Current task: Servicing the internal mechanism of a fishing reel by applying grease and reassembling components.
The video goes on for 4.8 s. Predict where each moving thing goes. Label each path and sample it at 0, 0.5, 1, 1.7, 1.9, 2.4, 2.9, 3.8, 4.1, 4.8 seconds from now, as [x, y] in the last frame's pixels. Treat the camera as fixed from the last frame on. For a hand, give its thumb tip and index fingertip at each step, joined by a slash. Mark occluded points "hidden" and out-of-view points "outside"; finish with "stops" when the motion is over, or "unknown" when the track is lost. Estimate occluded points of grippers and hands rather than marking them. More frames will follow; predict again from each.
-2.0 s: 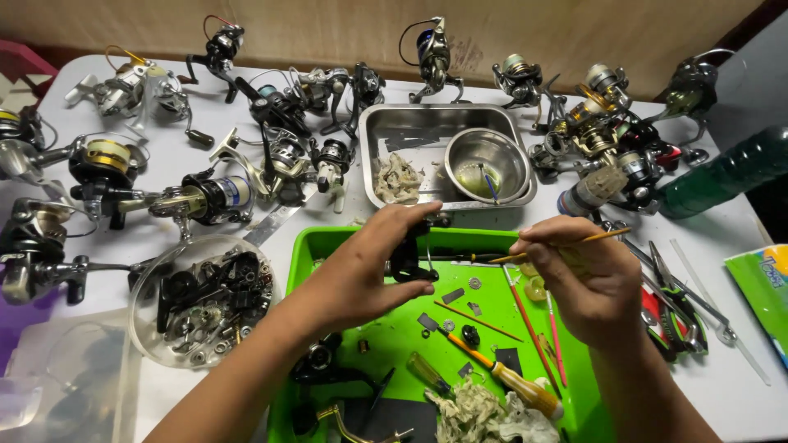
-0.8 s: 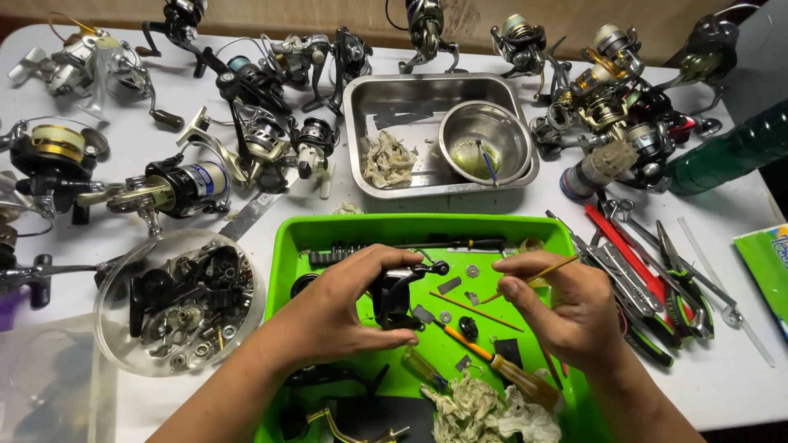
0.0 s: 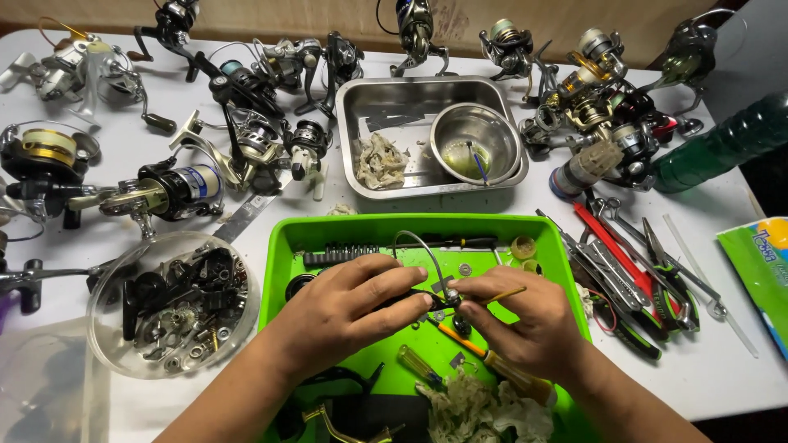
black reel rotor with wire bail: [412, 299] [391, 303] [395, 304] [394, 309] [394, 310] [393, 311] [394, 311] [390, 309] [382, 298] [406, 262]
thin yellow-handled brush: [490, 300] [492, 294] [506, 305] [503, 312] [506, 313] [506, 316] [504, 318] [534, 315] [616, 242] [517, 320]
left hand: [398, 305]/[423, 301] [417, 316]/[400, 283] [418, 315]/[398, 286] [417, 319]/[401, 291] [415, 319]/[401, 292] [414, 318]/[400, 294] [415, 319]/[401, 292] [421, 327]/[396, 290] [407, 309]/[395, 277] [435, 275]/[423, 257]
right hand: [461, 307]/[453, 288] [463, 300]/[453, 290] [468, 312]/[472, 310] [458, 315]/[470, 313] [461, 316]/[473, 314] [463, 318]/[475, 318] [460, 320]/[472, 320] [473, 298]/[482, 298] [574, 259]/[577, 211] [549, 300]/[548, 262]

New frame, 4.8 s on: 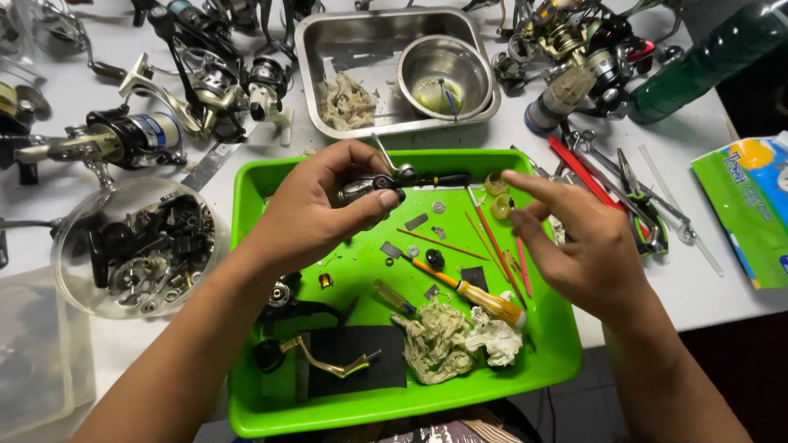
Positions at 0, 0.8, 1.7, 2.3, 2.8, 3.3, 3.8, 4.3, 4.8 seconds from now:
black reel rotor with wire bail: [366, 187] [360, 186] [272, 135] [292, 145] [340, 170] [336, 169] [336, 159] [326, 147] [339, 153]
crumpled stained beige rag: [436, 341] [436, 341] [436, 341] [436, 341] [434, 339] [438, 328] [354, 219] [350, 188] [374, 193]
left hand: [395, 198]/[384, 182] [354, 184]/[360, 153] [251, 133]/[253, 102] [268, 140]/[274, 100] [328, 176]/[337, 139] [323, 174]/[334, 140] [328, 179]/[346, 137] [335, 169]/[338, 128] [347, 181]/[343, 130]
right hand: [512, 221]/[510, 181] [374, 226]/[377, 184] [396, 80]/[394, 77] [420, 248]/[418, 249] [457, 357]/[454, 311] [460, 333]/[474, 330] [350, 179]/[345, 157] [352, 170]/[337, 164] [363, 153]/[368, 138]

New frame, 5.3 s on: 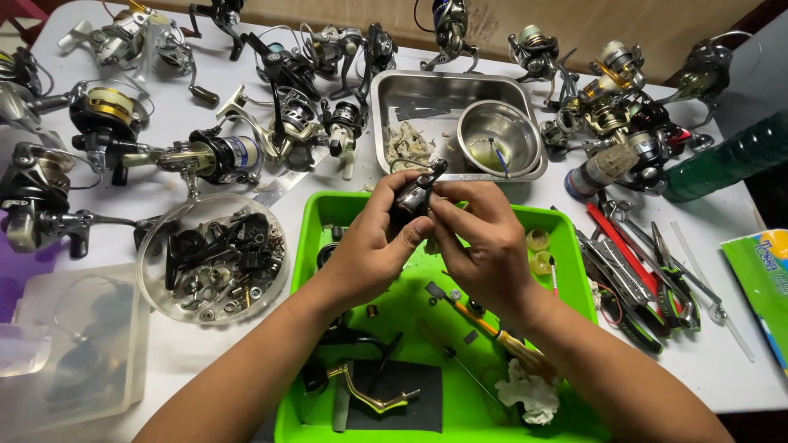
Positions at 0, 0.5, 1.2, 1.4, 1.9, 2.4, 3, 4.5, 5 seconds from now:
black reel rotor with wire bail: [412, 199] [410, 197] [401, 199] [404, 197] [404, 196] [401, 212] [416, 201] [427, 204] [405, 187]
crumpled stained beige rag: [435, 236] [433, 252] [425, 239] [425, 252] [436, 257] [429, 251] [443, 238] [461, 230] [457, 196]
left hand: [424, 223]/[420, 177] [414, 213]/[418, 169] [400, 198]/[409, 167] [416, 214]/[415, 168] [405, 200]/[411, 168] [403, 198]/[411, 183] [388, 194]/[405, 163] [407, 198]/[416, 184] [371, 170]/[389, 194]
right hand: [432, 212]/[427, 204] [431, 223]/[431, 190] [429, 227]/[420, 228] [428, 228]/[418, 224] [431, 216]/[421, 210] [423, 212]/[417, 205] [446, 216]/[443, 201] [458, 195]/[446, 180] [477, 186]/[469, 165]

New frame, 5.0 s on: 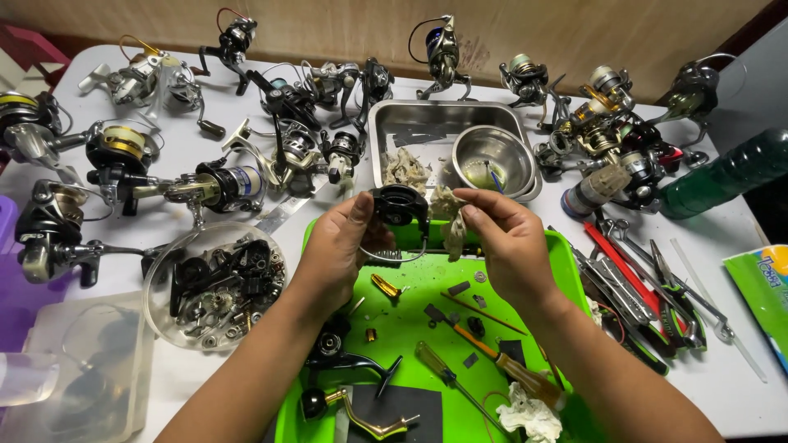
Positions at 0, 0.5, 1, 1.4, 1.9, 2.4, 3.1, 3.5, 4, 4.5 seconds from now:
black reel rotor with wire bail: [399, 212] [415, 218] [427, 220] [421, 230] [411, 228] [410, 238] [431, 241] [423, 247] [426, 264] [417, 250]
crumpled stained beige rag: [449, 219] [424, 240] [455, 256] [429, 273] [423, 279] [415, 291] [411, 286] [405, 287] [397, 308] [398, 289]
left hand: [366, 196]/[384, 218] [396, 215]/[411, 203] [426, 270]/[421, 210] [430, 269]/[417, 214] [412, 257]/[403, 219] [415, 262]/[402, 227] [425, 282]/[429, 241] [425, 285]/[422, 239] [426, 289]/[421, 252] [423, 279]/[420, 238]
right hand: [468, 208]/[461, 188] [433, 232]/[441, 227] [455, 233]/[442, 185] [430, 250]/[434, 199] [433, 252]/[429, 198] [427, 268]/[429, 205] [437, 270]/[453, 220] [424, 296]/[432, 226] [428, 311]/[434, 242] [422, 297]/[424, 228]

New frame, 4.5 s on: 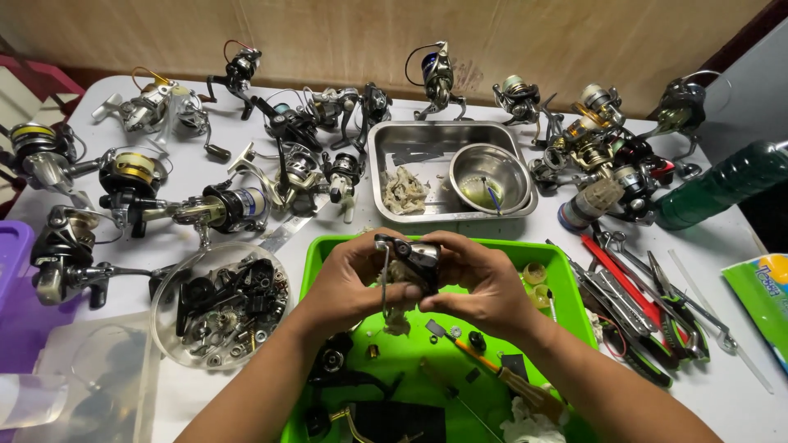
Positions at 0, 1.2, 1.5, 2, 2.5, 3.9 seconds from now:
black reel rotor with wire bail: [415, 263] [420, 250] [418, 269] [415, 282] [421, 255] [420, 247]
crumpled stained beige rag: [396, 302] [400, 285] [400, 298] [391, 277] [379, 265] [407, 246]
left hand: [421, 292]/[418, 251] [425, 269]/[418, 249] [412, 272]/[408, 263] [406, 268]/[411, 254] [425, 284]/[415, 241] [416, 261]/[437, 248]
right hand: [421, 309]/[421, 242] [423, 284]/[431, 220] [426, 301]/[432, 234] [432, 313]/[423, 244] [430, 290]/[422, 233] [441, 252]/[428, 252]

